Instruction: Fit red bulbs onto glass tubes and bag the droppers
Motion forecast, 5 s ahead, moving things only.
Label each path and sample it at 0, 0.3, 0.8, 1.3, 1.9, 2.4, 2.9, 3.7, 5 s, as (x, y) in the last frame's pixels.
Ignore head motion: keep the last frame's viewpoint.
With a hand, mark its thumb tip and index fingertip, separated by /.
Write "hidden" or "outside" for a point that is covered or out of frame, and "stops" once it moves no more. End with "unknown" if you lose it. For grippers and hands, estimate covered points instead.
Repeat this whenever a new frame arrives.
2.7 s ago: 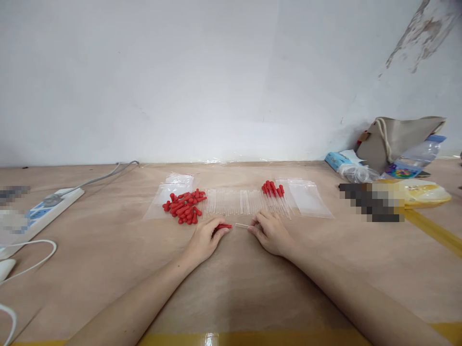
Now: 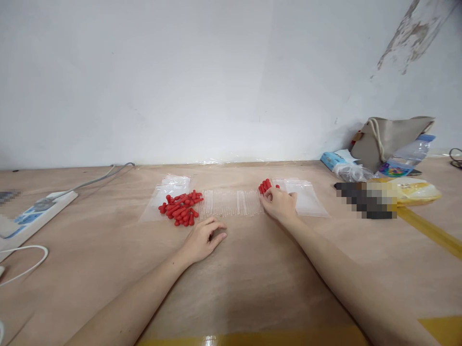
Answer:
red rubber bulb: hidden hidden hidden hidden (221, 223) (223, 226) (226, 232) (234, 209) hidden
clear glass tube: hidden hidden (257, 194) (239, 215) (241, 220) (238, 225) (238, 230) (246, 215) hidden
left hand: (224, 234)/(228, 231) (225, 234)/(229, 231) (196, 204)/(193, 200) (201, 199)/(201, 201) (226, 226)/(225, 222) (229, 227)/(230, 227) (231, 234)/(232, 236) (222, 227)/(225, 215) (223, 228)/(225, 227)
right hand: (264, 196)/(267, 198) (262, 200)/(264, 206) (260, 197)/(262, 201) (248, 219)/(245, 218) (248, 223)/(244, 222) (246, 227)/(242, 228) (248, 228)/(244, 231) (251, 214)/(253, 218) (263, 198)/(262, 199)

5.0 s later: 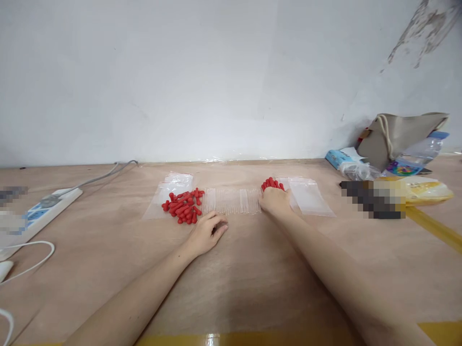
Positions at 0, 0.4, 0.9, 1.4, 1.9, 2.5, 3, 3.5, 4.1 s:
red rubber bulb: hidden hidden (178, 205) (228, 224) (230, 225) (231, 229) (230, 228) (263, 182) (259, 187)
clear glass tube: hidden (259, 189) (257, 200) (250, 218) (245, 226) (243, 229) (241, 228) (267, 194) hidden
left hand: (226, 226)/(228, 225) (203, 205)/(201, 207) (181, 210)/(182, 207) (229, 224)/(229, 224) (234, 229)/(235, 229) (235, 232)/(237, 233) (234, 230)/(237, 228) (229, 228)/(233, 227) (229, 228)/(232, 227)
right hand: (266, 196)/(265, 197) (263, 195)/(265, 197) (270, 209)/(263, 201) (257, 222)/(255, 221) (252, 228)/(251, 230) (250, 228)/(247, 231) (248, 228)/(247, 230) (268, 192)/(267, 191) (263, 195)/(264, 200)

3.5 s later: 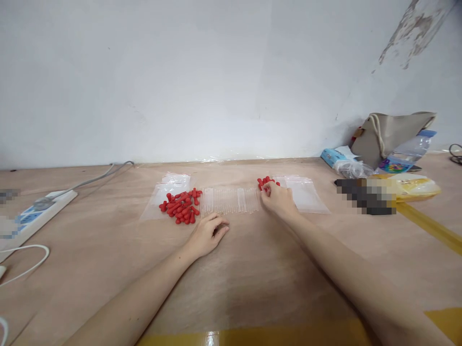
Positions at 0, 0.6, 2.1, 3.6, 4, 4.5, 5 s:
red rubber bulb: hidden hidden (210, 206) (229, 229) (227, 230) (258, 185) hidden
clear glass tube: hidden hidden (247, 212) (241, 228) (240, 230) (263, 195) hidden
left hand: (227, 227)/(231, 226) (227, 227)/(230, 227) (207, 208)/(210, 209) (232, 230)/(236, 232) (232, 231)/(235, 230) (228, 229)/(231, 225) (228, 229)/(231, 227)
right hand: (265, 191)/(264, 190) (260, 195)/(262, 199) (257, 217)/(253, 216) (248, 228)/(246, 231) (246, 229)/(247, 231) (264, 191)/(266, 199) (257, 194)/(259, 200)

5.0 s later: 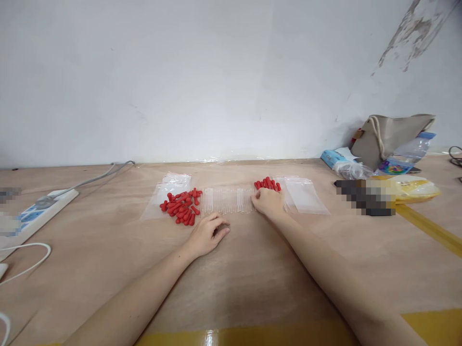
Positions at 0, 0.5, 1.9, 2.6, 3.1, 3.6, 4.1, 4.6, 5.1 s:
red rubber bulb: hidden hidden (230, 222) (228, 226) (228, 232) (237, 218) (253, 185) stops
clear glass tube: hidden (251, 198) (244, 219) (241, 225) (240, 230) (250, 220) (257, 195) hidden hidden
left hand: (228, 229)/(231, 227) (192, 199)/(189, 196) (231, 224)/(227, 221) (232, 227)/(236, 227) (235, 233)/(236, 236) (231, 230)/(234, 217) (231, 232)/(234, 227) (231, 232)/(234, 229) (229, 229)/(231, 226)
right hand: (257, 195)/(259, 200) (256, 197)/(256, 201) (252, 224)/(246, 221) (251, 227)/(242, 226) (249, 229)/(244, 232) (254, 220)/(255, 224) (257, 192)/(258, 199) (257, 193)/(258, 198) (253, 198)/(254, 203)

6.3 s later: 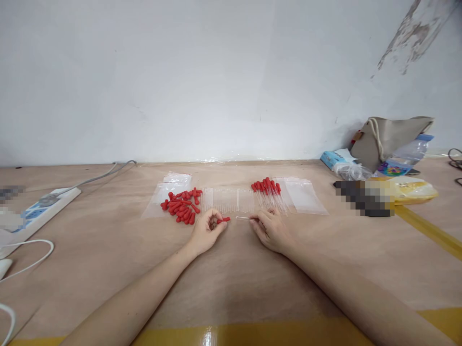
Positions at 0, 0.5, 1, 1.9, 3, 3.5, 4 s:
red rubber bulb: (224, 220) (227, 220) (229, 227) (249, 197) hidden hidden hidden
clear glass tube: (245, 218) (242, 220) (241, 226) (260, 205) hidden hidden hidden
left hand: (226, 221)/(221, 220) (230, 225)/(230, 218) (232, 230)/(235, 228) (227, 227)/(231, 219) (227, 228)/(233, 225) (216, 214)/(215, 214) (192, 223)/(195, 220)
right hand: (254, 221)/(251, 221) (251, 223)/(247, 223) (250, 225)/(246, 227) (264, 208)/(264, 213) (256, 197)/(257, 201) (255, 198)/(256, 203) (257, 208)/(257, 209)

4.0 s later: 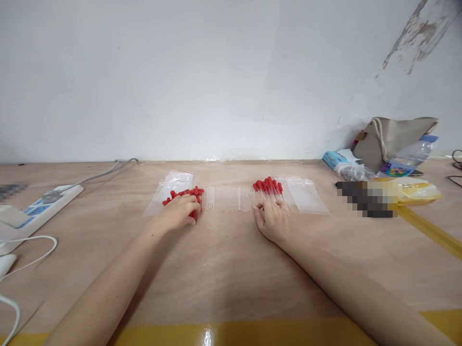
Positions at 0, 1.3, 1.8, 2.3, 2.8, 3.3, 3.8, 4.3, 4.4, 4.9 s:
red rubber bulb: hidden (231, 222) (230, 223) (232, 232) (232, 233) (260, 185) (251, 186) (250, 186) (256, 179) (253, 187)
clear glass tube: (252, 201) (249, 219) (244, 226) (246, 231) (244, 232) (268, 195) (258, 196) (256, 194) (260, 191) (259, 196)
left hand: (193, 221)/(197, 219) (235, 226)/(231, 222) (236, 228)/(238, 226) (237, 235)/(240, 236) (237, 235)/(241, 235) (232, 230)/(236, 227) stops
right hand: (258, 207)/(259, 209) (256, 224)/(253, 223) (253, 231)/(248, 229) (255, 230)/(250, 232) (251, 232)/(248, 235) (270, 195)/(271, 202) (259, 194)/(263, 199) (257, 194)/(259, 203) (259, 191)/(261, 200) (258, 193)/(262, 199)

